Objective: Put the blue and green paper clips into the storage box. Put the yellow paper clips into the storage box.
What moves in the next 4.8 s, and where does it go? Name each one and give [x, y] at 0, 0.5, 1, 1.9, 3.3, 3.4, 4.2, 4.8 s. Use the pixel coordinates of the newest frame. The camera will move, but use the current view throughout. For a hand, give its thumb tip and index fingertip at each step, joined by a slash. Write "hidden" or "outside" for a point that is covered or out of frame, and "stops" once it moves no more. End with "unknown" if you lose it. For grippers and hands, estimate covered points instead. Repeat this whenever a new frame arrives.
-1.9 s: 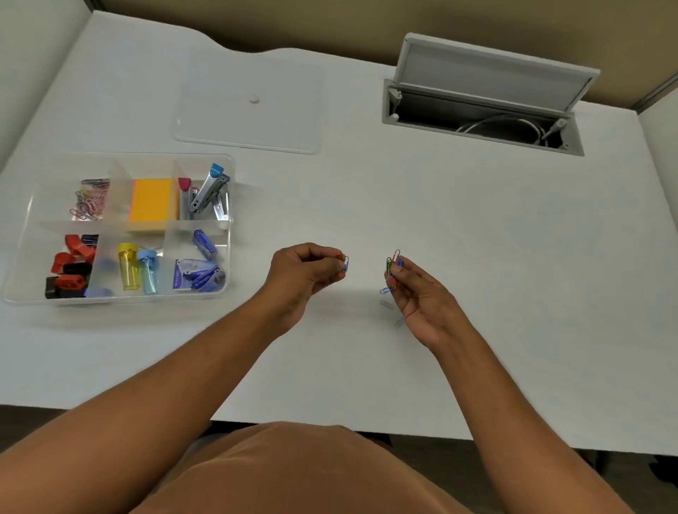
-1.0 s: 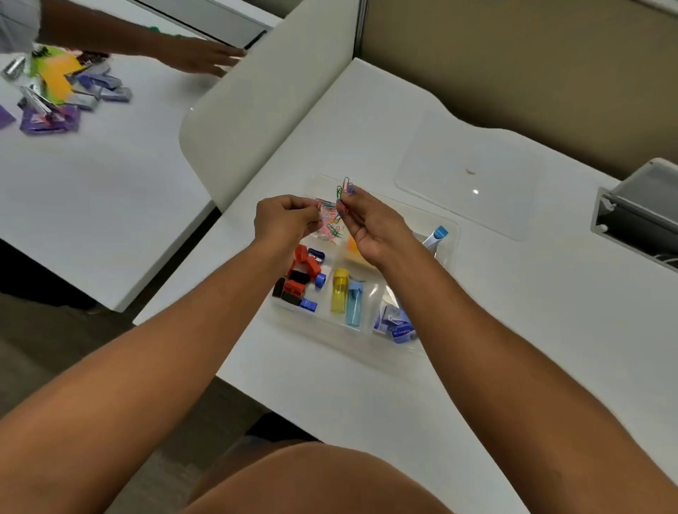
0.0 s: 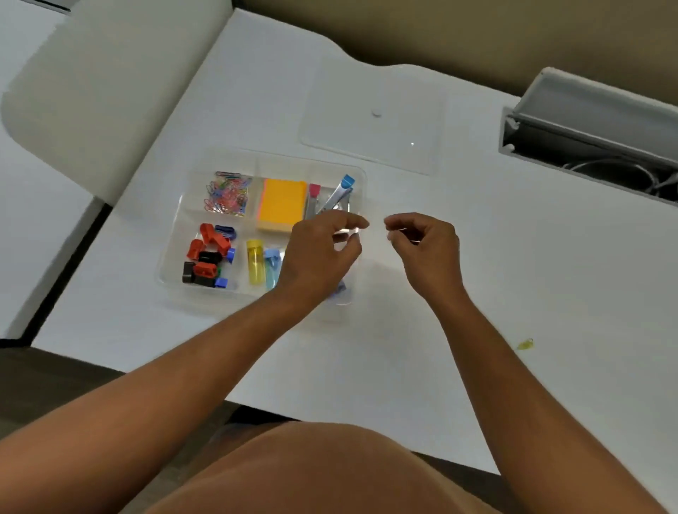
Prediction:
yellow paper clips: [525, 344] [546, 352] [541, 363] hidden [521, 345] [518, 345] [483, 314] [343, 229]
silvery blue paper clip: hidden [494, 341] [494, 341] hidden [491, 335] [494, 336] [463, 306] hidden
left hand: [354, 236]/[362, 222] [472, 360]/[474, 318] [472, 366]/[480, 322] [520, 337]/[519, 337] [495, 339]/[493, 340] [494, 344]/[489, 341] [463, 317]/[457, 310] [348, 235]/[343, 225]
right hand: [396, 233]/[386, 222] [535, 365]/[535, 345] [532, 361]/[523, 349] [525, 342]/[522, 341] [496, 350]/[501, 349] [494, 352]/[504, 347] [496, 342]/[495, 347] [357, 248]/[356, 248]

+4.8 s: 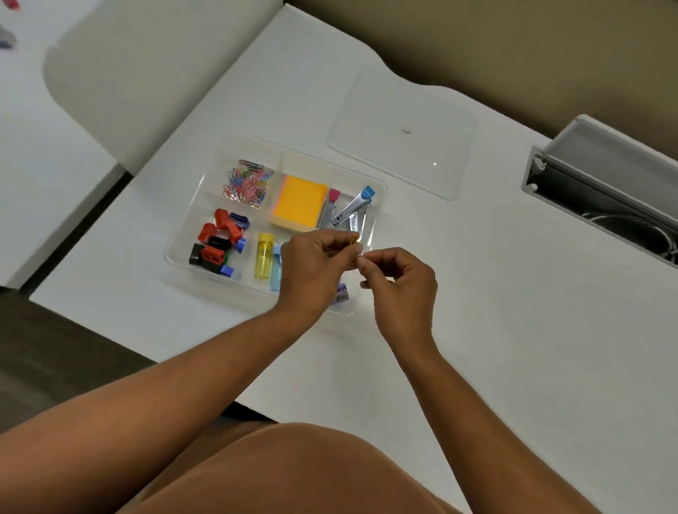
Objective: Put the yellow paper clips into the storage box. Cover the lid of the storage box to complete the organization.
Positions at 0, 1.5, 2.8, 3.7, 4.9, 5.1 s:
clear plastic storage box lid: [405, 131] [405, 131] [400, 146] [317, 159] [287, 222] [286, 223]
left hand: [356, 244]/[353, 234] [263, 164]/[267, 157] [346, 98]/[353, 95] [225, 100]/[229, 96] [194, 188]/[193, 174] [197, 193]/[194, 181]
right hand: [363, 259]/[362, 258] [298, 176]/[294, 170] [466, 142]/[476, 155] [410, 185]/[413, 177] [370, 262]/[376, 239] [366, 261]/[375, 240]

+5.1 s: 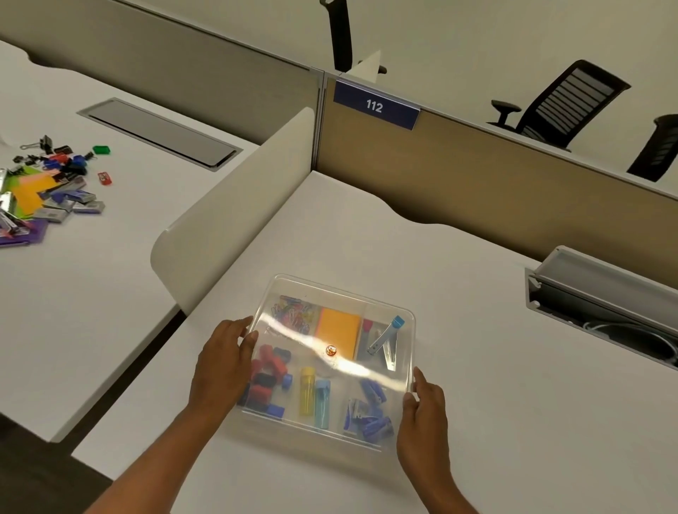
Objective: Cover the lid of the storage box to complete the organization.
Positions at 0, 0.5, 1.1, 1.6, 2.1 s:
left hand: [253, 333]/[249, 321] [305, 311]/[292, 274] [305, 310]/[288, 274] [270, 346]/[250, 320] [275, 337]/[265, 317]
right hand: [411, 394]/[415, 370] [371, 328]/[394, 298] [364, 332]/[393, 300] [381, 382]/[416, 361] [387, 382]/[421, 361]

